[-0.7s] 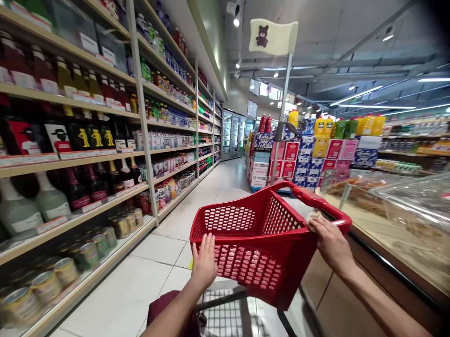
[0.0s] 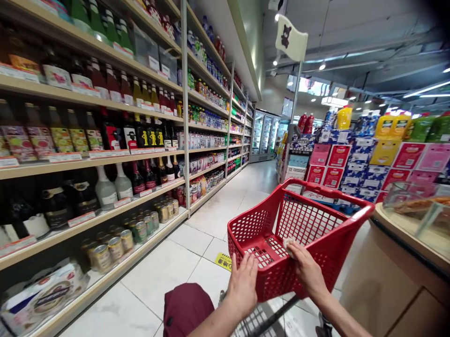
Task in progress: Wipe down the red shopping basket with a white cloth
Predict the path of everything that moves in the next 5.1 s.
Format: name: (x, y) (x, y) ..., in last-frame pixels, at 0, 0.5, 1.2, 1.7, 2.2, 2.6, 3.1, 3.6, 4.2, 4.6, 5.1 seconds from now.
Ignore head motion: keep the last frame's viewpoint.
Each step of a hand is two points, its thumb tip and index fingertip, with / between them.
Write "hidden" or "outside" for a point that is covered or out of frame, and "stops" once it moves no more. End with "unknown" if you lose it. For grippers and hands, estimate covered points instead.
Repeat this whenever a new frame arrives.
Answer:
red shopping basket cart: (288, 241) (283, 250) (280, 239) (283, 240) (283, 239) (285, 235) (283, 233) (280, 237) (271, 234) (267, 234) (264, 236)
white cloth: (288, 244) (308, 250) (320, 265) (276, 272) (275, 286) (293, 268) (291, 268) (307, 302) (304, 262) (282, 255) (276, 260)
left hand: (258, 291)/(259, 261) (247, 273)/(250, 251) (255, 280)/(264, 256) (249, 270)/(260, 249) (248, 273)/(258, 249) (272, 275)/(278, 258) (266, 267)/(272, 252) (253, 269)/(263, 250) (244, 273)/(250, 245) (244, 269)/(250, 248) (243, 285)/(251, 252)
right hand: (304, 260)/(289, 245) (318, 266)/(306, 255) (322, 297)/(309, 277) (287, 295)/(272, 282) (286, 305)/(271, 289) (301, 299)/(287, 281) (299, 292)/(285, 276) (317, 307)/(303, 293) (310, 282)/(296, 263) (287, 268)/(277, 257) (282, 265)/(272, 258)

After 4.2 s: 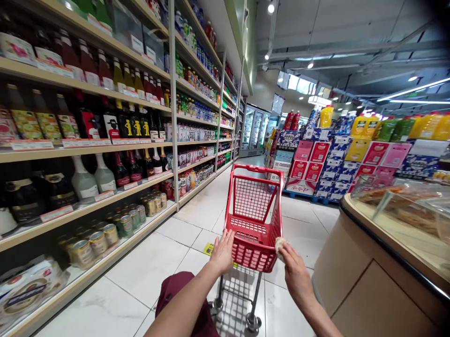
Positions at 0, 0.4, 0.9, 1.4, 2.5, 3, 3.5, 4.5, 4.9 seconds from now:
red shopping basket cart: (253, 223) (249, 223) (247, 225) (254, 229) (268, 229) (266, 231) (262, 228) (266, 225) (265, 224)
white cloth: (280, 245) (262, 241) (257, 246) (263, 249) (270, 250) (283, 255) (281, 251) (265, 246) (259, 242)
left hand: (227, 259)/(234, 234) (227, 256)/(234, 236) (226, 270)/(235, 240) (232, 275)/(237, 241) (234, 267)/(247, 243) (234, 265)/(244, 239) (236, 254)/(244, 233) (251, 271)/(258, 249) (245, 264)/(252, 243)
right hand: (284, 262)/(274, 247) (266, 252)/(258, 243) (261, 250)/(254, 244) (262, 261)/(254, 249) (279, 269)/(267, 252) (283, 272)/(271, 253) (281, 266)/(269, 250) (282, 266)/(270, 251) (274, 264)/(262, 248)

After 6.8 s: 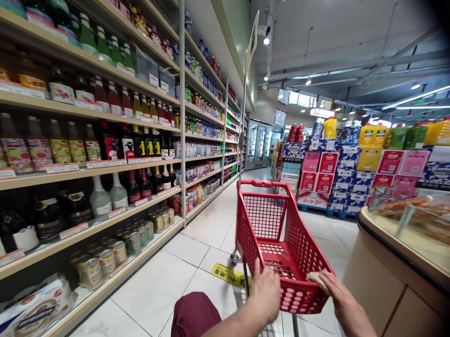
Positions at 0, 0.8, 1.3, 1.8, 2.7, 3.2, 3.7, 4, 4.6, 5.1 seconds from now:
red shopping basket cart: (276, 248) (267, 249) (255, 246) (255, 255) (252, 253) (257, 248) (259, 245) (261, 246) (260, 250) (256, 252)
white cloth: (316, 279) (309, 272) (268, 248) (244, 243) (242, 241) (257, 241) (305, 255) (315, 298) (274, 286) (243, 255)
left hand: (278, 302)/(277, 278) (241, 254)/(246, 235) (212, 239)/(221, 222) (214, 246)/(222, 229) (202, 231)/(215, 218) (228, 245)/(236, 232) (231, 248)/(241, 232) (230, 247)/(241, 231) (229, 247)/(240, 234) (227, 249)/(234, 235)
right hand: (336, 298)/(317, 277) (312, 282)/(303, 269) (276, 256)/(264, 246) (253, 251)/(244, 240) (246, 249)/(236, 237) (271, 258)/(260, 243) (317, 276)/(308, 262) (318, 301)/(311, 288) (277, 285)/(266, 275) (251, 269)/(242, 259)

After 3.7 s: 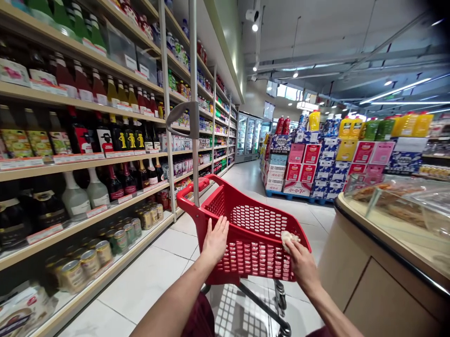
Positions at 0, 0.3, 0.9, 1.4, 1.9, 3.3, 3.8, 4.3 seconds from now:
red shopping basket cart: (246, 234) (248, 235) (246, 238) (242, 240) (241, 240) (243, 244) (249, 246) (255, 250)
white cloth: (288, 240) (297, 276) (260, 270) (230, 245) (227, 233) (197, 159) (204, 218) (227, 259)
left hand: (219, 238)/(229, 223) (217, 238)/(229, 222) (217, 238)/(227, 225) (214, 240)/(222, 226) (203, 229)/(211, 217) (184, 222)/(194, 206) (185, 223)/(195, 207) (195, 238)/(207, 218)
right hand: (298, 257)/(291, 245) (299, 279)/(293, 268) (263, 269)/(253, 261) (238, 257)/(229, 249) (233, 254)/(223, 246) (200, 180)/(193, 172) (208, 231)/(200, 226) (231, 256)/(222, 251)

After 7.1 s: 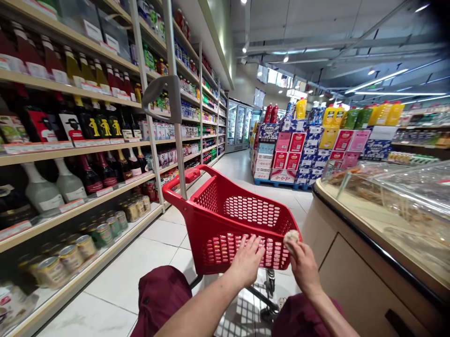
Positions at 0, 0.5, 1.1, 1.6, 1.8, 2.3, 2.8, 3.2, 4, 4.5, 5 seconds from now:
red shopping basket cart: (236, 229) (236, 229) (236, 232) (234, 237) (234, 238) (232, 243) (222, 241) (220, 246) (235, 235) (237, 231) (235, 228)
white cloth: (291, 240) (263, 269) (235, 229) (213, 242) (201, 217) (185, 244) (170, 169) (171, 167) (248, 223) (281, 235) (303, 243)
left hand: (257, 269)/(265, 253) (233, 265)/(242, 244) (212, 255)/(217, 234) (188, 249)/(194, 228) (177, 248)/(184, 226) (162, 247)/(169, 224) (163, 217)/(169, 195) (164, 213)/(168, 191) (197, 227)/(204, 210) (211, 234)/(219, 215) (234, 243)/(240, 225)
right hand: (289, 261)/(283, 252) (267, 266)/(259, 258) (236, 249)/(231, 243) (213, 242)/(206, 238) (204, 236)/(196, 230) (187, 243)/(178, 242) (175, 177)/(167, 175) (179, 171)/(168, 167) (243, 222)/(241, 222) (278, 241)/(269, 229) (301, 251)/(299, 239)

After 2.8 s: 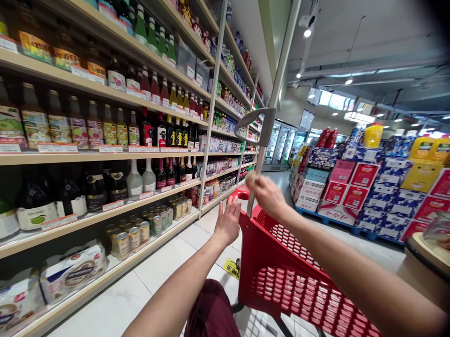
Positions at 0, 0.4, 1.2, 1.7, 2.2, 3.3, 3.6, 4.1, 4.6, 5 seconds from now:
red shopping basket cart: (304, 271) (303, 277) (312, 270) (311, 265) (307, 260) (310, 266) (312, 266) (310, 266) (302, 260) (303, 255)
white cloth: (251, 180) (253, 178) (325, 260) (375, 293) (417, 321) (319, 304) (299, 286) (269, 251) (254, 214) (297, 252)
left hand: (234, 223)/(241, 203) (235, 220)/(242, 199) (263, 244)/(270, 228) (277, 257)/(287, 238) (307, 278)/(314, 259) (284, 289)/(291, 265) (269, 281)/(278, 258) (241, 263)/(249, 239) (237, 251)/(240, 227) (259, 245)/(263, 223)
right hand: (255, 189)/(246, 185) (261, 184)/(250, 178) (318, 256)/(313, 256) (369, 300)/(352, 277) (415, 332)/(407, 311) (320, 302)/(308, 295) (302, 288)/(291, 283) (274, 266)/(265, 258) (250, 230)/(246, 218) (289, 247)/(283, 244)

